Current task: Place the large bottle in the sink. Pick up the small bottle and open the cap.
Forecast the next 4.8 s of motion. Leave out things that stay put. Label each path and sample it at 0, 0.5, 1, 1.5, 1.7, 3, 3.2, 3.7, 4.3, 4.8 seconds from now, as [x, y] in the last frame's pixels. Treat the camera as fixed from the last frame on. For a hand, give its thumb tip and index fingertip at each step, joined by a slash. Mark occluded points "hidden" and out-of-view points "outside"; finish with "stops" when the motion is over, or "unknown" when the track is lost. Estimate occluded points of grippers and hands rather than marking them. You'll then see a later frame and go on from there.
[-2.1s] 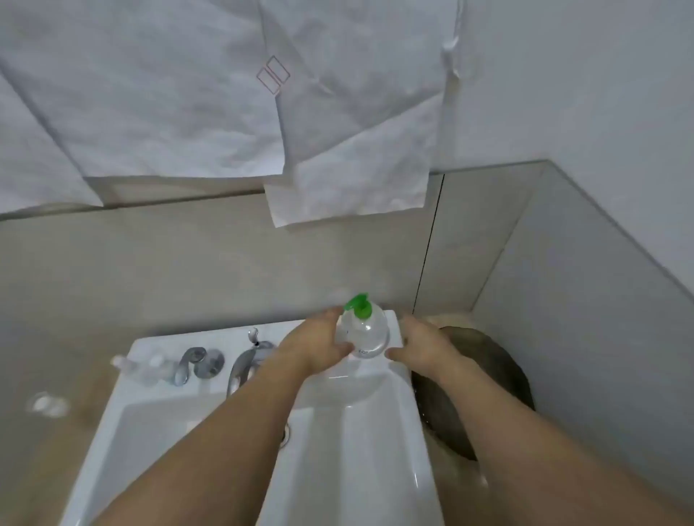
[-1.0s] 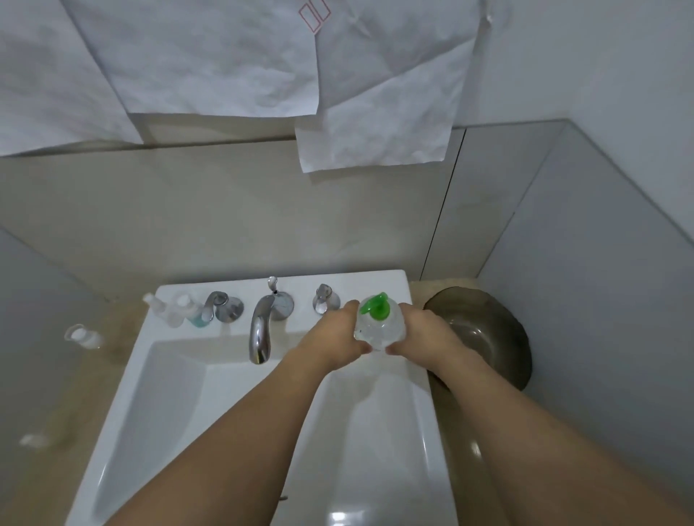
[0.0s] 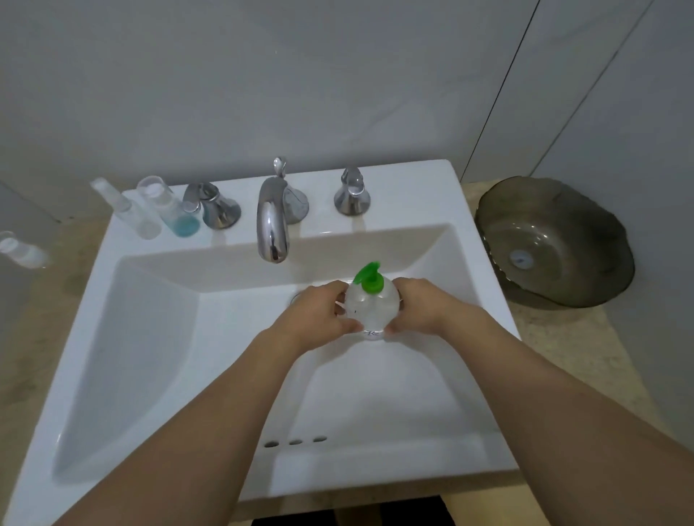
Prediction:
small blue bottle: [180, 218] [180, 218] [180, 218] hidden hidden [300, 367] stops
white pump cap with clear cover: [156, 193] [156, 193] [156, 193] hidden hidden [259, 389] [257, 384] [259, 391] [259, 400] [260, 402]
left hand: [368, 330]/[358, 299] [346, 316]/[344, 281] [238, 290]/[235, 262] [155, 212]/[140, 173] [160, 209]/[155, 168] [268, 388]/[263, 370] [268, 380]/[262, 364] [268, 375]/[260, 368] [268, 363]/[265, 389] [272, 370]/[269, 386]
right hand: [384, 333]/[385, 309] [384, 336]/[395, 307] [291, 344]/[309, 318] [234, 319]/[248, 281] [234, 318]/[247, 283] [282, 404]/[292, 374] stops

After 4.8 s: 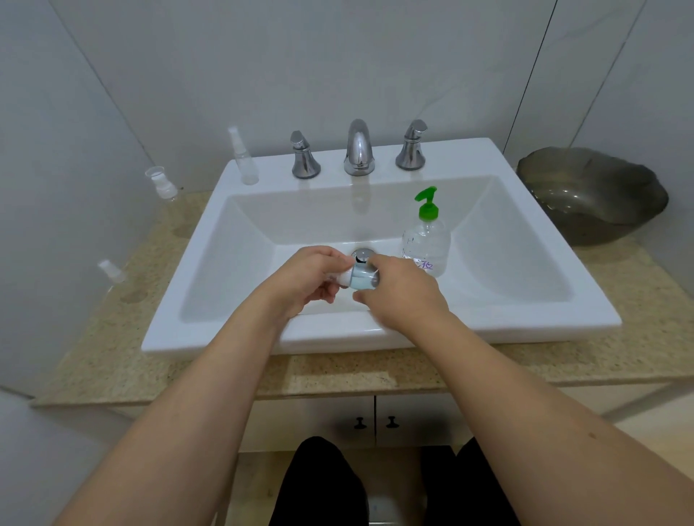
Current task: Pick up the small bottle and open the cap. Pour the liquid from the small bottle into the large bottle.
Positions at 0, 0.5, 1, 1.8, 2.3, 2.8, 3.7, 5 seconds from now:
small blue bottle: [365, 278] [366, 277] [370, 274] [382, 250] [365, 217] [338, 211] [419, 235] [456, 220]
white pump cap with clear cover: [343, 277] [343, 275] [347, 275] [324, 241] [299, 198] [282, 167] stops
left hand: [351, 261]/[349, 270] [349, 248]/[344, 268] [347, 255]/[353, 280] [327, 233]/[332, 244] [308, 199]/[298, 206] [295, 164]/[282, 165] [324, 210]/[335, 215] [417, 188]/[424, 196]
right hand: [357, 290]/[366, 268] [366, 287]/[365, 265] [382, 285]/[369, 264] [372, 252]/[392, 253] [350, 221]/[371, 224] [322, 212]/[339, 213] [397, 242]/[409, 243] [439, 228]/[451, 225]

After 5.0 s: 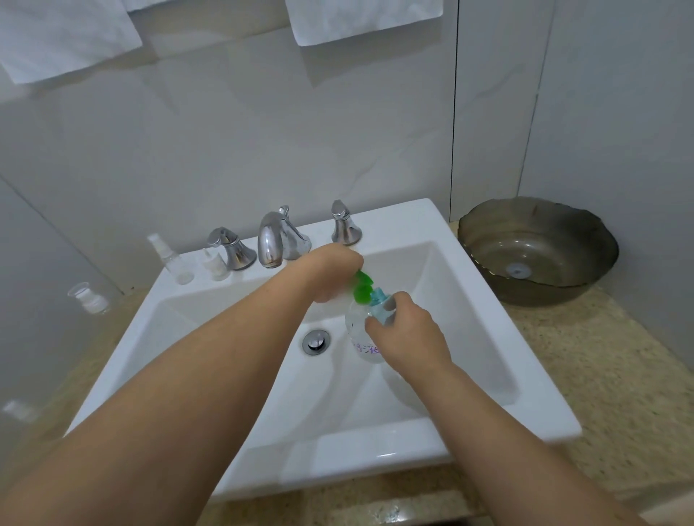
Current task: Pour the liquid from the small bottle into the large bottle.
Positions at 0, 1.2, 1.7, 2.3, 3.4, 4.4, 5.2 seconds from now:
left hand: [345, 271]/[349, 282] [368, 269]/[370, 299] [359, 279]/[366, 301] [395, 248]/[368, 294] [362, 272]/[366, 298] [361, 271]/[364, 298] [382, 235]/[365, 294]
right hand: [371, 314]/[386, 308] [363, 304]/[377, 301] [365, 307]/[382, 306] [365, 306]/[392, 292] [368, 311]/[388, 308] [368, 313]/[390, 311] [367, 302]/[390, 305]

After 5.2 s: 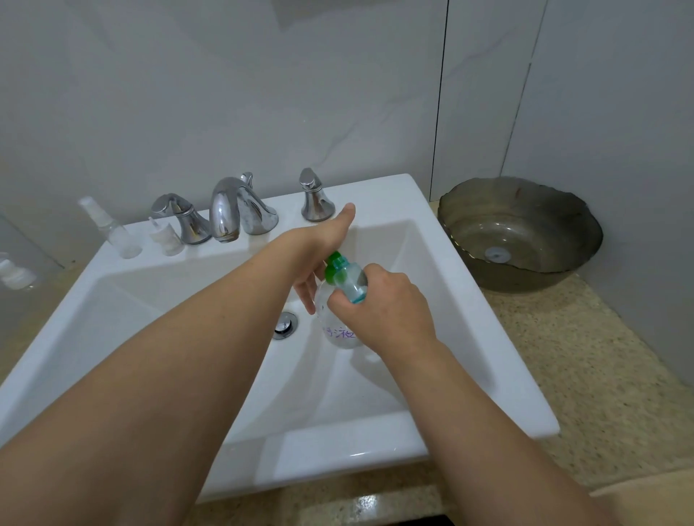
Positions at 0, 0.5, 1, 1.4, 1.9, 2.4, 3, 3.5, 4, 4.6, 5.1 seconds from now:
left hand: [356, 210]/[336, 276] [331, 251]/[336, 275] [359, 225]/[340, 273] [345, 244]/[340, 280] [333, 252]/[339, 277] [355, 244]/[342, 281] [331, 256]/[339, 277] [359, 247]/[341, 282] [337, 256]/[339, 279] [358, 240]/[341, 276] [346, 249]/[340, 279]

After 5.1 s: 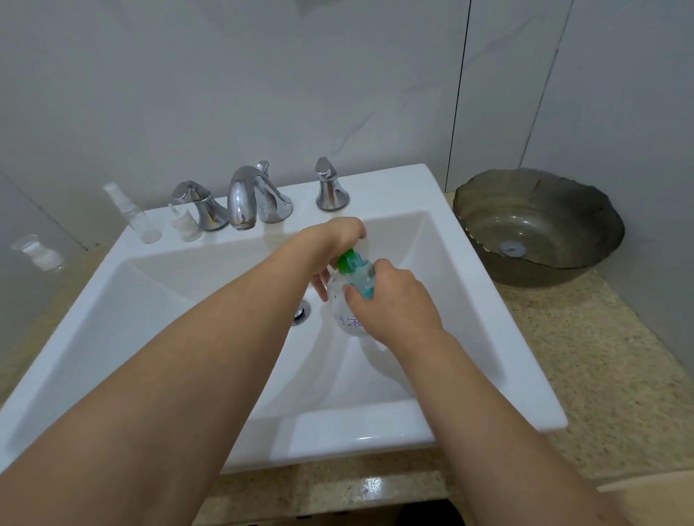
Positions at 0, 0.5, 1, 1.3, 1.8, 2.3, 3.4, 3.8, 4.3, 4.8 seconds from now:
left hand: [359, 239]/[352, 269] [350, 241]/[354, 264] [371, 229]/[354, 266] [351, 243]/[355, 264] [373, 227]/[359, 264] [365, 232]/[356, 268] [374, 225]/[355, 266] [352, 241]/[355, 265] [368, 232]/[358, 265] [366, 234]/[357, 266]

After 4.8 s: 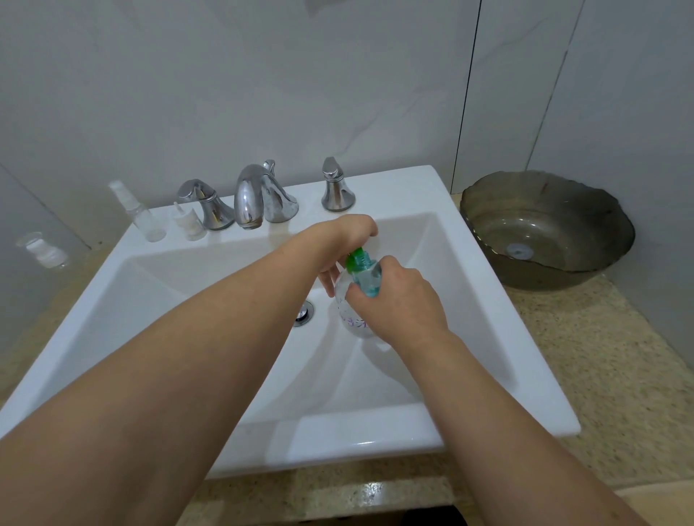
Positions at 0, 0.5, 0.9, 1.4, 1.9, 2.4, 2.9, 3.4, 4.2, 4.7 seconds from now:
left hand: [372, 234]/[362, 267] [355, 244]/[362, 267] [375, 232]/[363, 265] [373, 236]/[362, 267] [351, 244]/[360, 264] [384, 222]/[364, 266] [353, 242]/[361, 266] [365, 237]/[362, 265] [353, 245]/[362, 266] [382, 222]/[362, 265]

